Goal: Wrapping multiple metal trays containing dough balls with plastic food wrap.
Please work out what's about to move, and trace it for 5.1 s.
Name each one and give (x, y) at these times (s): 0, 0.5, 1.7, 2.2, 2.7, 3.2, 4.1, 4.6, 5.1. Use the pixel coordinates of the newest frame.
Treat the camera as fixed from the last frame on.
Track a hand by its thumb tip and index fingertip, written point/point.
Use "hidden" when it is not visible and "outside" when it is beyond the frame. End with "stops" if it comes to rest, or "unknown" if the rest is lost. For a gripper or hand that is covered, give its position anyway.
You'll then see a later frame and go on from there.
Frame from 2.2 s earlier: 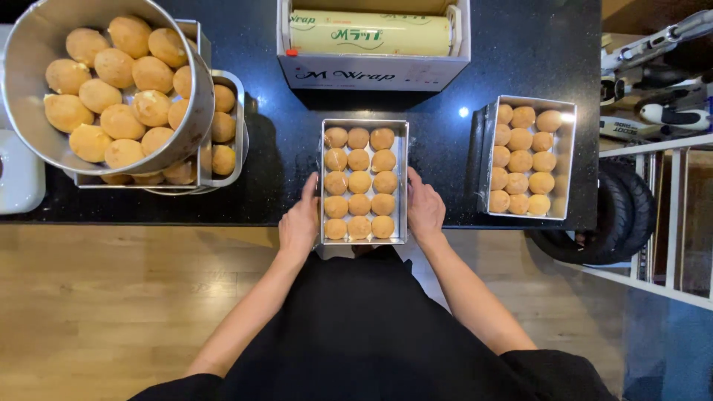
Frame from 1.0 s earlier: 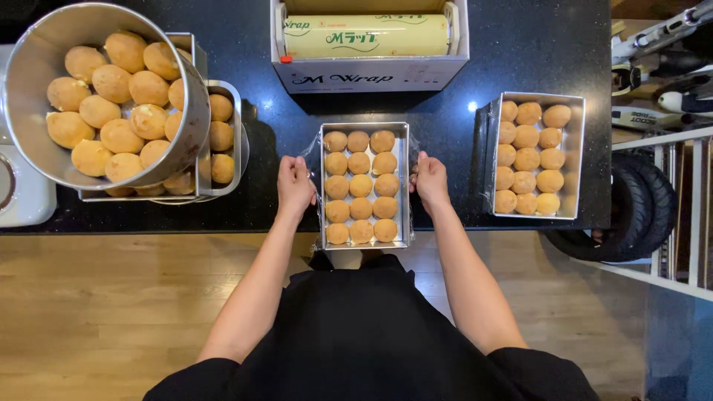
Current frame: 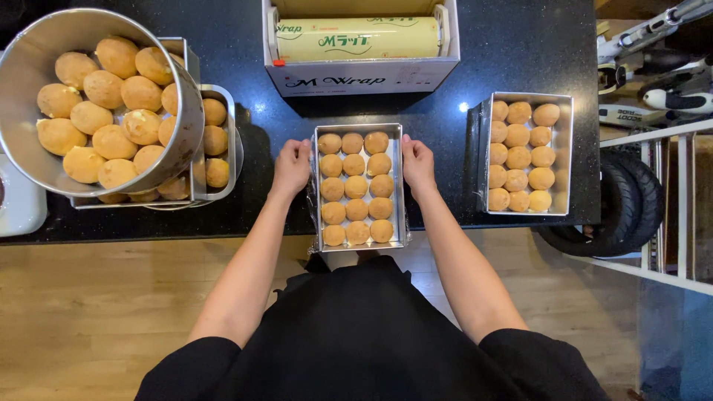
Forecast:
rectangular metal tray of dough balls: (361, 187) (361, 187) (361, 187) (361, 187) (361, 187) (361, 187) (361, 187) (354, 190) (400, 192)
clear plastic wrap sheet: (360, 185) (358, 189) (366, 189) (362, 192) (363, 191) (364, 191) (364, 195) (354, 191) (406, 189)
left hand: (309, 142)/(307, 152) (308, 150)/(305, 147) (322, 200)/(320, 197) (318, 202)/(316, 201) (316, 200)/(314, 200) (318, 204)/(319, 198) (322, 238)/(318, 245) (307, 194)/(302, 178) (370, 171)/(367, 153)
right hand: (407, 137)/(398, 150) (403, 142)/(405, 142) (414, 186)/(413, 182) (404, 196)/(411, 204) (416, 190)/(413, 202) (410, 200)/(408, 192) (416, 232)/(414, 247) (399, 182)/(406, 175) (444, 179)/(450, 174)

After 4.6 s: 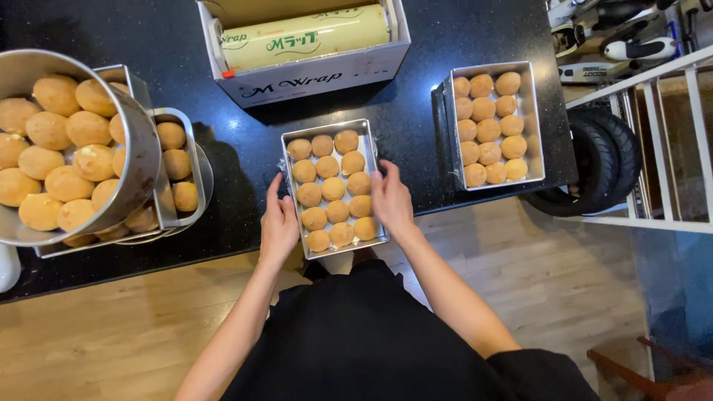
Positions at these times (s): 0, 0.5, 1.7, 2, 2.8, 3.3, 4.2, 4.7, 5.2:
rectangular metal tray of dough balls: (334, 188) (385, 179) (526, 148) stops
round metal pan of dough balls: (56, 147) (56, 147) (56, 147) (38, 151) (328, 184) (337, 180) stops
roll of plastic food wrap: (305, 39) (305, 39) (305, 39) (305, 39) (305, 39) (305, 39) (305, 39) (327, 57) (284, 45)
clear plastic wrap sheet: (334, 188) (384, 180) hidden hidden hidden hidden hidden hidden hidden
clear plastic wrap sheet: hidden hidden hidden hidden hidden hidden (323, 71) (343, 28) (344, 215)
left hand: (288, 198)/(281, 183) (345, 166)/(341, 149) (325, 121)/(317, 103) (18, 228)/(35, 249) (270, 202)/(253, 196) (241, 84)/(233, 89) (266, 81)/(256, 87) outside (246, 300)/(242, 303)
right hand: (378, 174)/(384, 166) (420, 164)/(426, 158) (443, 211)/(447, 222) (207, 146)/(223, 150) (372, 177)/(385, 186) (390, 60)/(405, 69) (390, 49)/(398, 57) outside (493, 235)/(497, 241)

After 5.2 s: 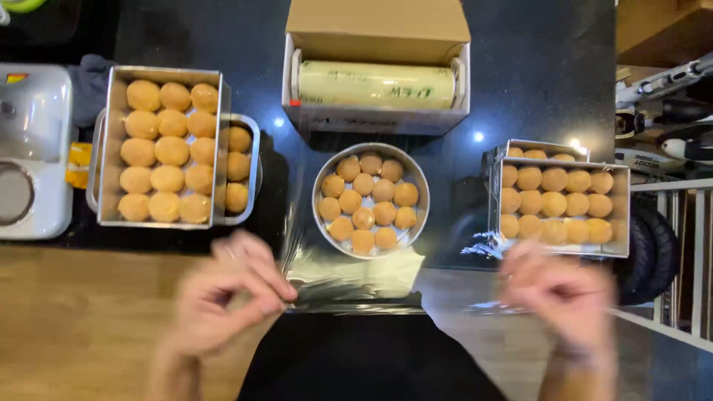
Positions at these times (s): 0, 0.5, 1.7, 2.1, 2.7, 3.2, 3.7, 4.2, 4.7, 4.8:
round metal pan of dough balls: (370, 200) (370, 200) (370, 200) (370, 200) (370, 204) (365, 218) stops
clear plastic wrap sheet: (384, 239) (373, 185) (368, 184) (372, 186) (369, 193) (364, 216) (364, 220) stops
left hand: (281, 298)/(276, 300) (316, 219)/(319, 220) (301, 125)/(309, 131) (332, 115)/(336, 136) (317, 168)/(316, 158) (304, 212)/(312, 198) (320, 210)/(310, 216) (298, 207)/(305, 216) (301, 214)/(311, 200) (300, 215)/(313, 202)
right hand: (522, 291)/(525, 298) (429, 221)/(422, 231) (474, 113)/(492, 114) (419, 131)/(413, 145) (419, 168)/(419, 161) (430, 187)/(412, 191) (410, 198)/(417, 203) (421, 194)/(415, 207) (421, 183)/(411, 194) (416, 176)/(408, 191)

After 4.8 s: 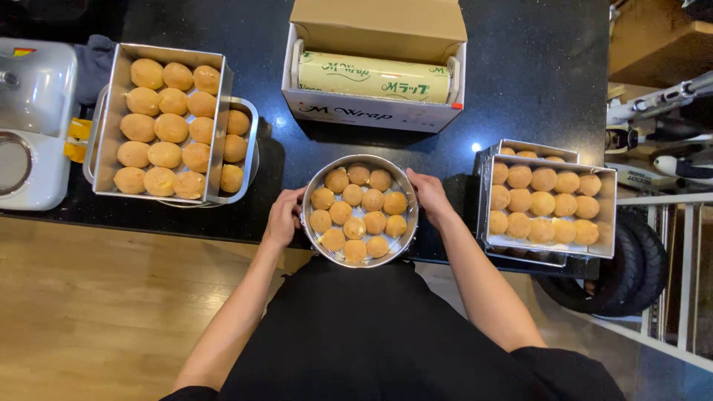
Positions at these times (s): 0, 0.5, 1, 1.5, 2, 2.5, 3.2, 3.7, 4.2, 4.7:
rectangular metal tray of dough balls: (550, 206) (550, 206) (550, 206) (550, 206) (550, 206) (550, 206) (550, 206) (514, 190) (499, 203) (499, 203)
round metal pan of dough balls: (360, 211) (358, 209) (358, 209) (358, 209) (359, 201) (381, 200) (596, 200) (590, 196) (575, 210) (575, 210)
rectangular metal tray of dough balls: (162, 123) (162, 123) (162, 123) (162, 123) (162, 123) (162, 123) (162, 123) (162, 123) (162, 123) (174, 110)
clear plastic wrap sheet: (360, 211) (356, 211) (359, 211) (359, 212) (360, 201) (379, 200) hidden hidden hidden hidden
left hand: (297, 201)/(310, 189) (297, 194)/(306, 189) (308, 236)/(309, 241) (299, 233)/(302, 238) (304, 217)/(311, 225) (327, 206)/(327, 212) (530, 189)/(514, 185) (505, 191)/(491, 171) (485, 209)/(474, 175) (95, 119)/(96, 111)
right hand: (412, 169)/(403, 183) (402, 176)/(403, 175) (421, 222)/(412, 225) (422, 223)/(415, 235) (418, 215)/(402, 234) (448, 198)/(444, 210) (657, 223)/(641, 239) (653, 226)/(632, 239) unknown

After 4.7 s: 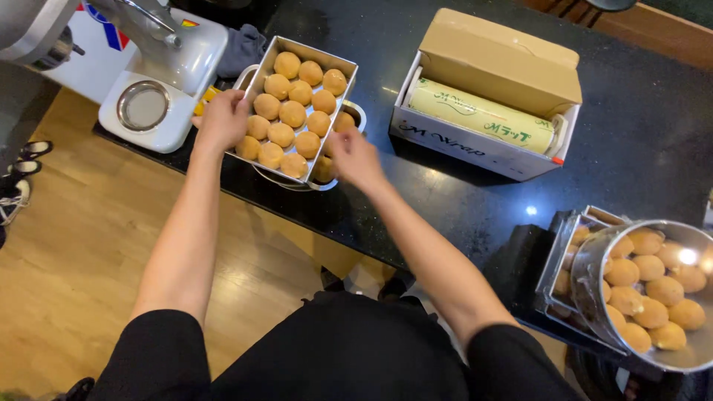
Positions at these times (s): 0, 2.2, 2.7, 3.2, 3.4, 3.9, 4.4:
rectangular metal tray of dough balls: (291, 109) (449, 234) stops
roll of plastic food wrap: (481, 117) (500, 135) (489, 132) stops
small red slide cutter: (557, 160) (557, 160) (557, 160) (557, 160) (557, 160) (466, 144) (417, 124)
clear plastic wrap sheet: hidden (599, 127) (439, 239) (450, 230) stops
left hand: (243, 104)/(243, 97) (482, 19)/(481, 35) (368, 272)/(362, 279) (412, 180)/(409, 165) (553, 182)/(558, 159) (461, 158)/(488, 149) (447, 146)/(433, 158)
right hand: (334, 139)/(342, 143) outside (478, 319)/(476, 330) (528, 250)/(521, 241) (555, 197)/(551, 193) (554, 198)/(546, 196) (527, 184)/(506, 189)

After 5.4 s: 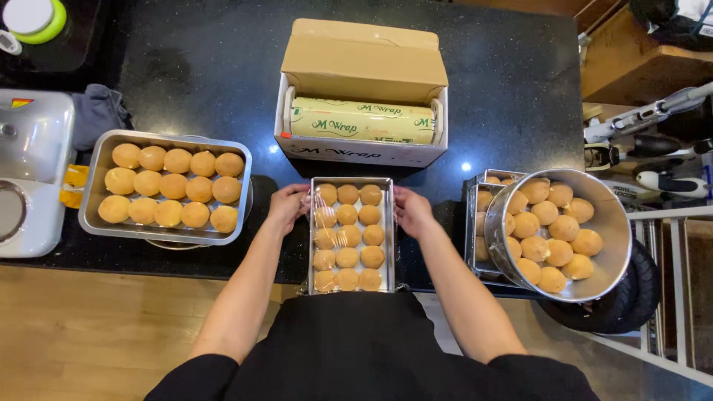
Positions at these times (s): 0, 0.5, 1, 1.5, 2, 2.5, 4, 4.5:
rectangular metal tray of dough balls: (352, 236) (344, 236) (341, 238) (342, 238) (343, 246) (342, 244) (354, 250) (597, 230)
left hand: (308, 195)/(311, 188) (300, 201)/(297, 210) (299, 218)/(299, 191) (296, 286)/(295, 291) (296, 289)/(296, 301) (294, 259)/(301, 263) (316, 241)/(309, 228) (536, 207)/(533, 197)
right hand: (394, 196)/(386, 187) (384, 190)/(388, 202) (385, 199)/(383, 191) (388, 281)/(384, 289) (390, 277)/(391, 293) (394, 252)/(382, 260) (395, 231)/(399, 242) (664, 219)/(649, 234)

